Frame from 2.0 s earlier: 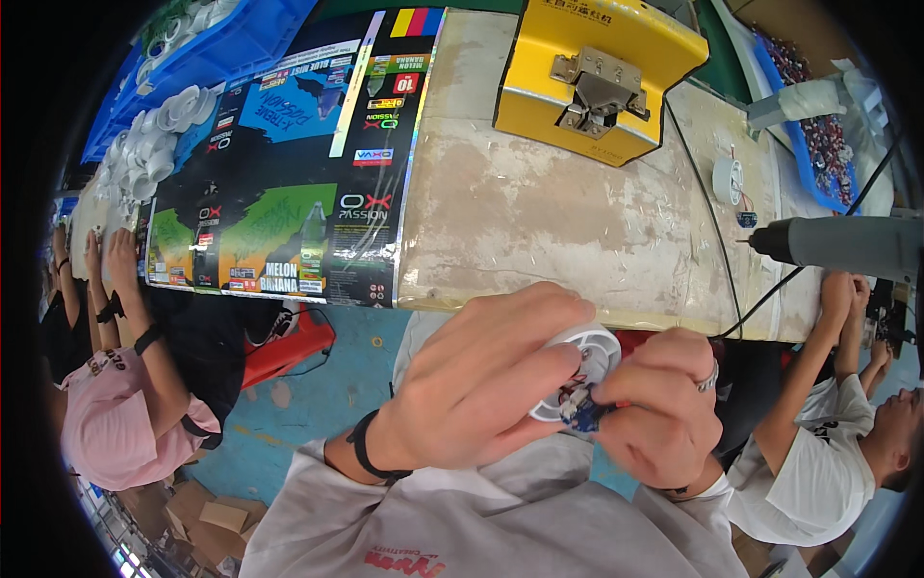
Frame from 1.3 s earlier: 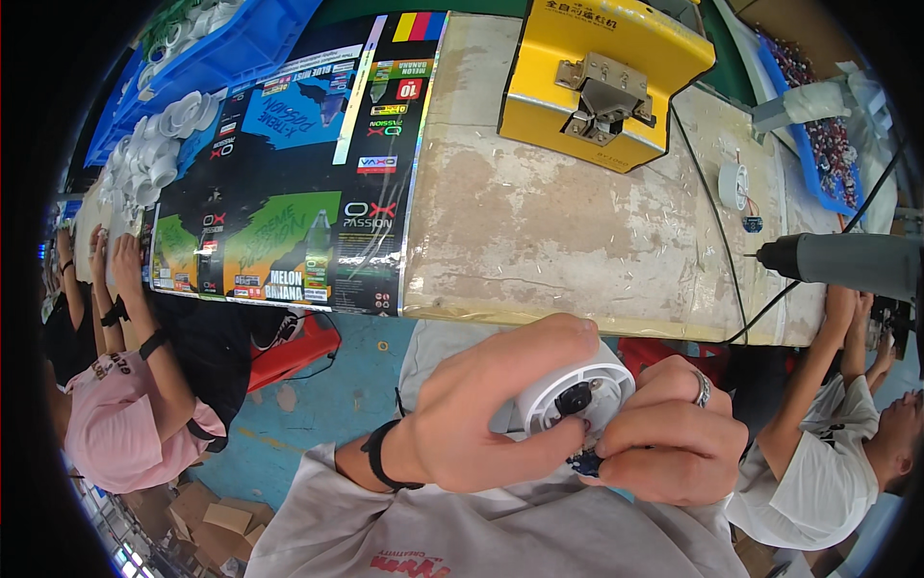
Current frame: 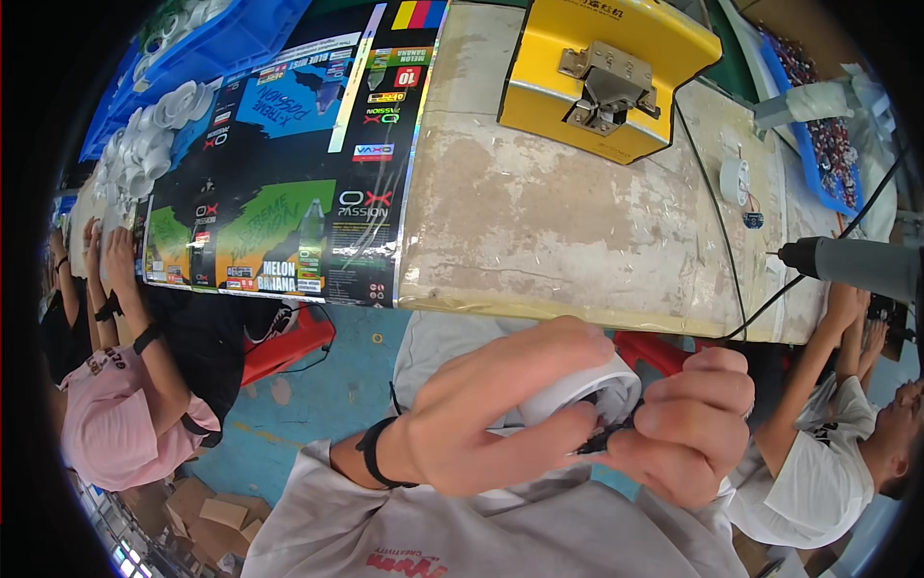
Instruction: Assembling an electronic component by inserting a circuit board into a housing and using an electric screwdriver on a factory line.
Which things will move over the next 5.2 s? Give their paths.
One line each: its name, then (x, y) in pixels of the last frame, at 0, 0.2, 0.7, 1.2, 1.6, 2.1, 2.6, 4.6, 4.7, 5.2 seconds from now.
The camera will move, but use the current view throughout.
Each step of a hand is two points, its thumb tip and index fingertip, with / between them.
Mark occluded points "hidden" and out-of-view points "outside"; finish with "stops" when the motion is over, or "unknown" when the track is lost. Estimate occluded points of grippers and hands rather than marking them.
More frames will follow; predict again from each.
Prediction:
white round housing with wired circuit board: (580, 397) (578, 388) (579, 402) (576, 404) (586, 413) (587, 413) (583, 416) (564, 386) (563, 385) (562, 395)
left hand: (584, 426)/(571, 398) (574, 427)/(570, 410) (580, 437)/(588, 405) (579, 421)/(596, 377) (589, 446)/(573, 428) (581, 438)/(604, 353) (574, 441)/(596, 357) (569, 425)/(548, 389) (570, 425)/(551, 388) (586, 440)/(537, 394)
right hand: (596, 436)/(594, 427) (595, 447)/(593, 448) (609, 458)/(603, 467) (610, 463)/(609, 445) (622, 471)/(616, 475) (620, 480)/(618, 487) (607, 445)/(613, 433) (584, 410)/(591, 366) (584, 408)/(591, 365) (588, 415)/(601, 376)

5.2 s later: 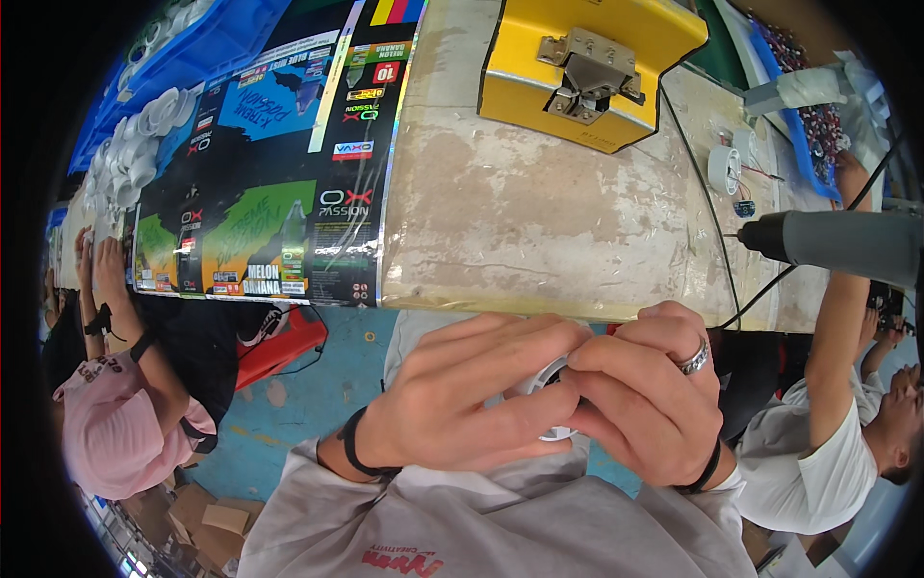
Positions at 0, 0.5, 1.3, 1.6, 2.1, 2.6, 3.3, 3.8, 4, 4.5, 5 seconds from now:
grey electric screwdriver: (834, 241) (834, 241) (834, 241) (834, 241) (856, 92) (823, 172) (805, 328) (792, 300) (812, 232) (875, 149) (875, 149)
white round housing with wired circuit board: (550, 393) (555, 381) (550, 399) (522, 370) (445, 292) (443, 246) (468, 263) (465, 245) (330, 181) (174, 162) hidden
white round housing with wired circuit board: (723, 169) (723, 169) (723, 169) (723, 169) (723, 169) (723, 169) (723, 169) (723, 169) (726, 184) (730, 216) (535, 351)
left hand: (577, 438)/(525, 393) (568, 440)/(544, 387) (550, 439)/(557, 399) (535, 416)/(528, 365) (481, 356)/(458, 303) (500, 334)/(463, 265) (520, 347)/(487, 291) (499, 312)/(476, 266) (353, 219)/(331, 194) (273, 237)/(262, 222) (542, 374)/(547, 303)
right hand: (578, 413)/(590, 373) (562, 413)/(572, 364) (548, 422)/(554, 383) (773, 382)/(861, 310) unknown

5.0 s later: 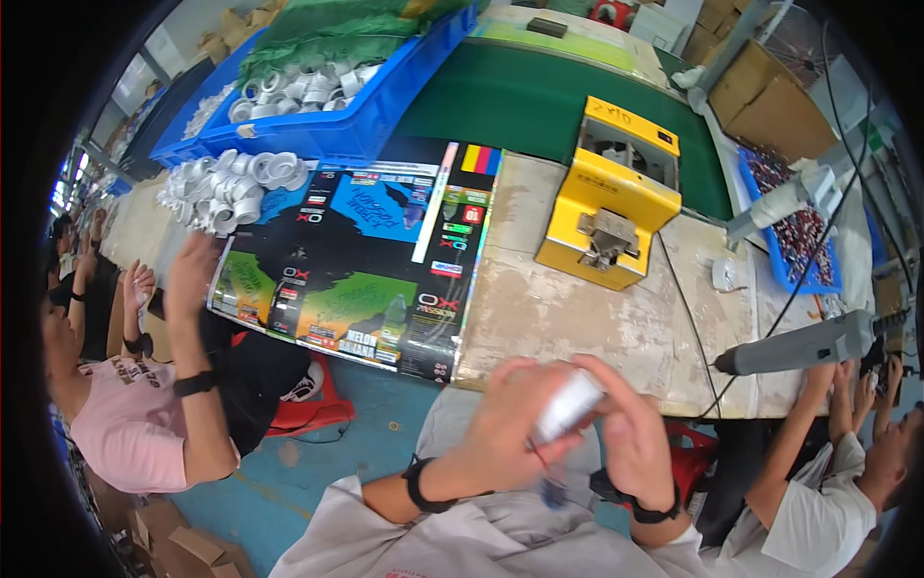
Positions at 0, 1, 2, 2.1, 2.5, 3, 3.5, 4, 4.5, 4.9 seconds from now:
white round housing with wired circuit board: (567, 406) (543, 430) (530, 421) (534, 424) (518, 406) (494, 385) (520, 412) (526, 425) (540, 429) (543, 425)
left hand: (568, 430)/(576, 381) (547, 480)/(565, 383) (560, 453)/(538, 385) (557, 458)/(543, 385) (542, 456)/(538, 412) (510, 433)/(502, 382) (539, 473)/(522, 365) (553, 455)/(540, 387) (559, 467)/(544, 402) (558, 473)/(537, 440)
right hand: (595, 417)/(583, 358) (575, 432)/(544, 364) (554, 417)/(553, 401) (551, 419)/(550, 403) (559, 415)/(578, 374) (523, 466)/(520, 459) (560, 462)/(549, 427) (554, 449)/(538, 423) (550, 457)/(547, 423) (551, 458)/(545, 420)

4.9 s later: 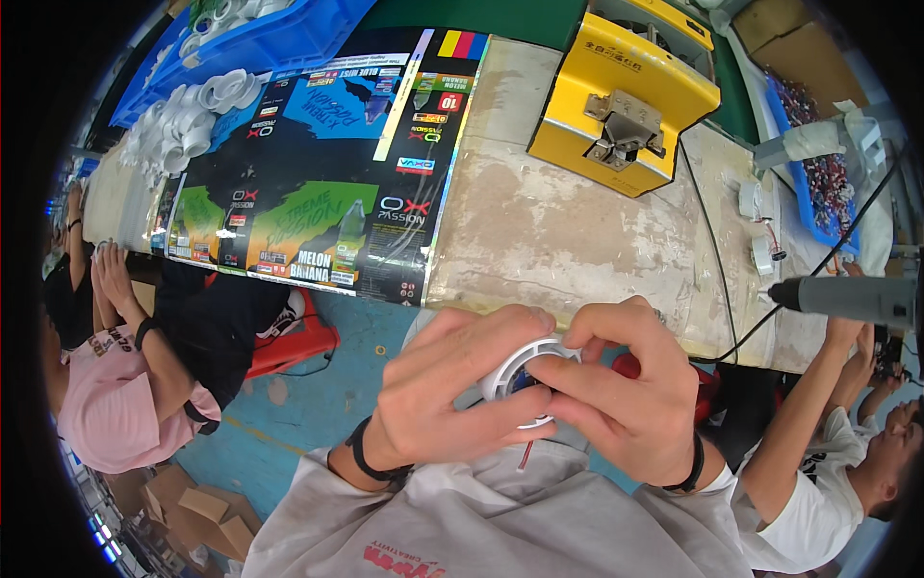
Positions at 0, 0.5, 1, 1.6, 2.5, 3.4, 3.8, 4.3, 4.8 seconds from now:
grey electric screwdriver: (846, 298) (846, 298) (832, 124) (779, 101) (790, 333) (813, 167) stops
white round housing with wired circuit board: (531, 383) (550, 316) (491, 296) (486, 269) (493, 252) (237, 153) (191, 124) hidden hidden
white round housing with wired circuit board: (762, 254) (762, 254) (762, 254) (762, 254) (762, 254) (760, 252) (599, 333) (562, 320) (535, 326)
left hand: (552, 432)/(526, 389) (533, 389)/(520, 339) (500, 366)/(481, 319) (507, 358)/(484, 307) (538, 359)/(525, 315) (292, 189)/(260, 173) (593, 387)/(593, 279) (551, 369)/(560, 281) (545, 370)/(549, 289)
right hand: (544, 413)/(536, 364) (794, 361)/(876, 375) (809, 120)/(852, 145) (760, 103)/(708, 45) (823, 471)/(802, 190) (748, 271)/(764, 243) (607, 373)/(608, 334) (564, 329)/(571, 307) (542, 341)/(536, 314)

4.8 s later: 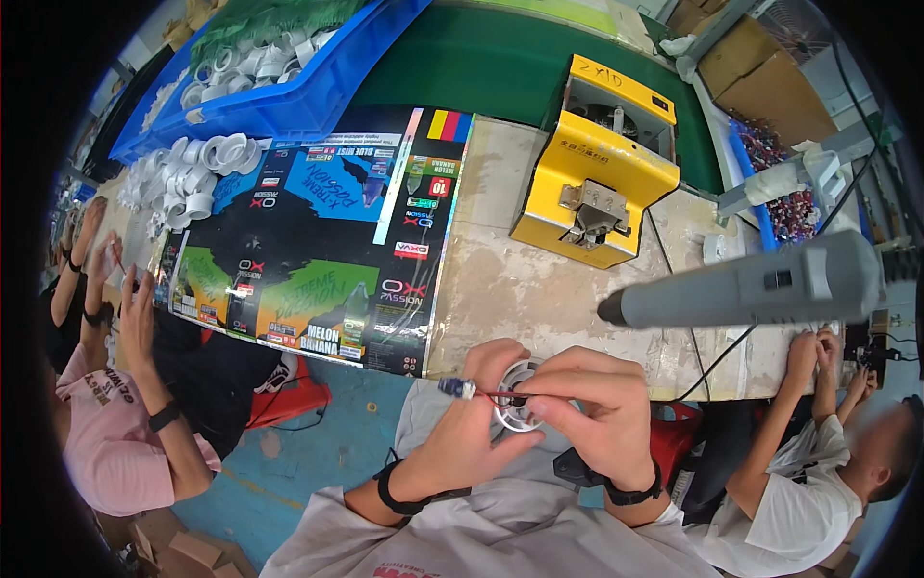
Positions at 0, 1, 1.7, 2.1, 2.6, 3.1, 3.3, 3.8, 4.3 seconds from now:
white round housing with wired circuit board: (521, 396) (493, 391) (492, 394) (485, 394) (489, 389) (500, 390) (495, 387) (509, 408) (516, 409)
left hand: (532, 427)/(532, 362) (522, 433)/(524, 394) (521, 430)/(501, 357) (518, 431)/(490, 345) (516, 428)/(494, 345) (505, 422)/(508, 349) (512, 416)/(507, 347) (543, 444)/(523, 365) (546, 450)/(527, 376)
right hand: (528, 407)/(522, 387) (524, 413)/(538, 392) (525, 417)/(520, 381) (529, 429)/(516, 398) (534, 447)/(535, 425) (541, 437)/(529, 428) (532, 442)/(515, 430) (532, 434)/(524, 408) (530, 424)/(526, 398)

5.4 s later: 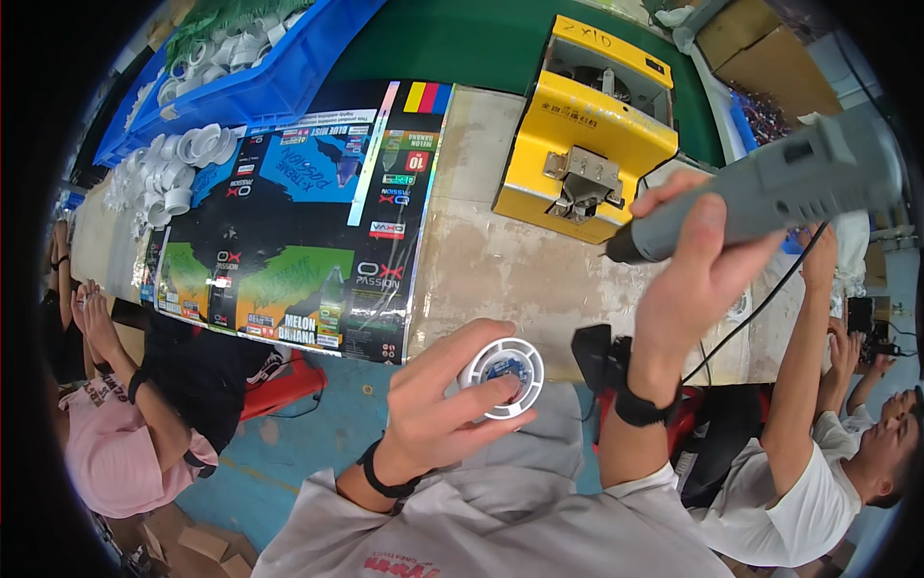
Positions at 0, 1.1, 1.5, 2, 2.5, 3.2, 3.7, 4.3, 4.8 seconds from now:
grey electric screwdriver: (751, 195) (724, 386) (694, 374) (735, 232) (787, 201) stops
white round housing with wired circuit board: (504, 379) (475, 360) (470, 359) (338, 260) (182, 234) stops
white round housing with wired circuit board: (738, 303) (738, 303) (738, 303) (713, 316) (700, 321) (502, 408) (499, 413) (498, 394) (499, 387)
left hand: (525, 411)/(509, 379) (516, 398)/(495, 368) (514, 399)/(490, 371) (367, 281)/(344, 262) (359, 348)/(314, 323) (522, 440)/(509, 359) (519, 443)/(507, 362) (511, 431)/(504, 341) (522, 411)/(502, 351)
right hand: (714, 195)/(755, 170) (788, 465)/(765, 244) (728, 462)/(679, 266) (675, 271)/(699, 223) (682, 339)/(703, 294) (548, 385)/(539, 350) (526, 396)/(530, 377) (520, 401)/(516, 378) (516, 403)/(514, 384)

